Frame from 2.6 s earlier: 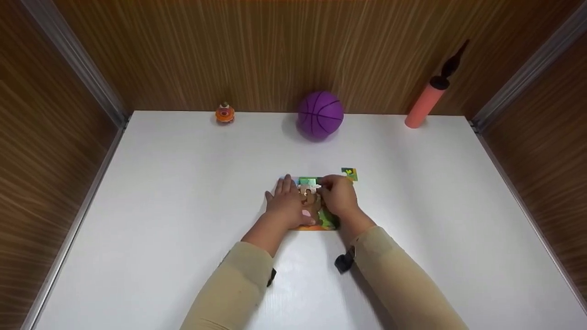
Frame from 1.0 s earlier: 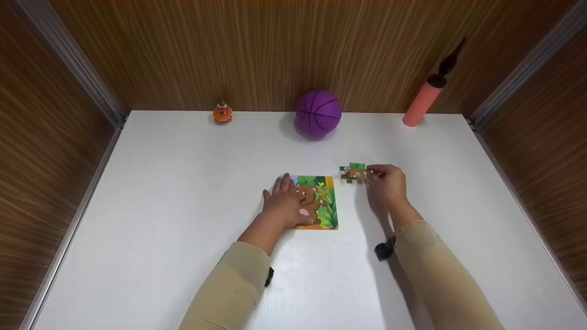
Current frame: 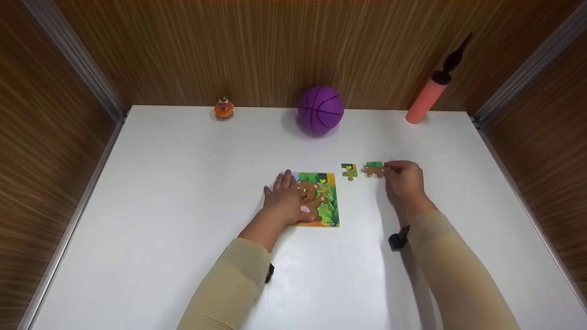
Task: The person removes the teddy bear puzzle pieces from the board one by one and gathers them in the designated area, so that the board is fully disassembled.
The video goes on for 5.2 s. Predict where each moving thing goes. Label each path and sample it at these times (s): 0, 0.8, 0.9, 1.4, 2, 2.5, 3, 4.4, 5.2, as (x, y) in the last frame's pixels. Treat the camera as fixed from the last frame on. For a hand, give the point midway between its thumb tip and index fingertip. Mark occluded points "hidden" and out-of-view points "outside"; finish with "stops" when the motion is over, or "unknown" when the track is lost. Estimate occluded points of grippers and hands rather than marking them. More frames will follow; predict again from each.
right hand: (389, 166) (389, 167) (389, 167) (392, 166) (369, 160) (334, 170) (311, 181) (303, 186) (306, 183)

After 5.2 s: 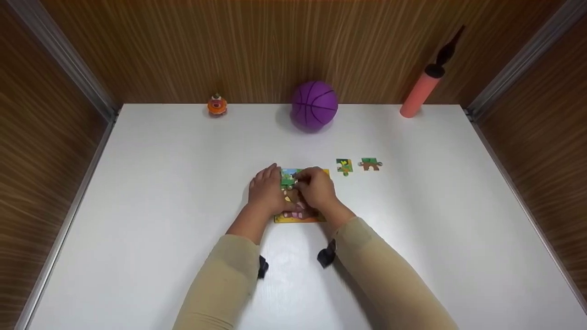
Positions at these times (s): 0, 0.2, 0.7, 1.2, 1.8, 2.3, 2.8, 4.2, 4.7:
puzzle corner piece with blue sky: (289, 178) (290, 176) (301, 167) (317, 164) (351, 160) (373, 158) (390, 157) (394, 163) (395, 163)
right hand: (301, 179) (304, 177) (314, 170) (330, 165) (364, 162) (386, 160) (402, 160) (407, 165) (410, 164)

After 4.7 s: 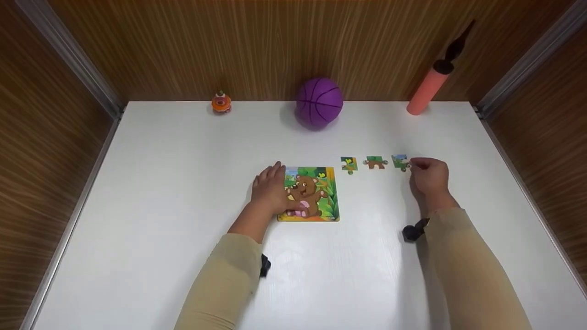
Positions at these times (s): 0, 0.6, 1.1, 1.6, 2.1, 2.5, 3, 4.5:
right hand: (416, 162) (410, 159) (388, 158) (363, 161) (346, 166) (338, 175) (333, 186) (333, 190)

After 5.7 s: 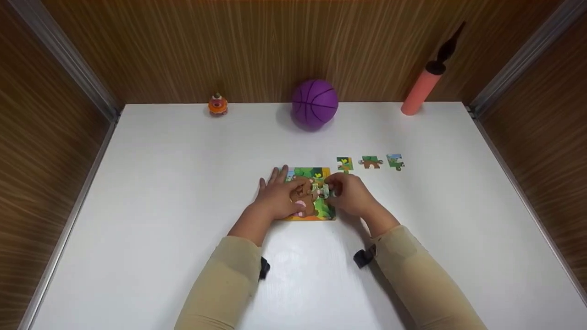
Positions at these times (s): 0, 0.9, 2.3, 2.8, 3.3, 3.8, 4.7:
puzzle piece with bear paw and leaves: (323, 191) (343, 180) (413, 162) (419, 160) (419, 159) (420, 159) (413, 158)
right hand: (331, 190) (351, 177) (423, 158) (430, 156) (429, 155) (430, 156) (418, 154)

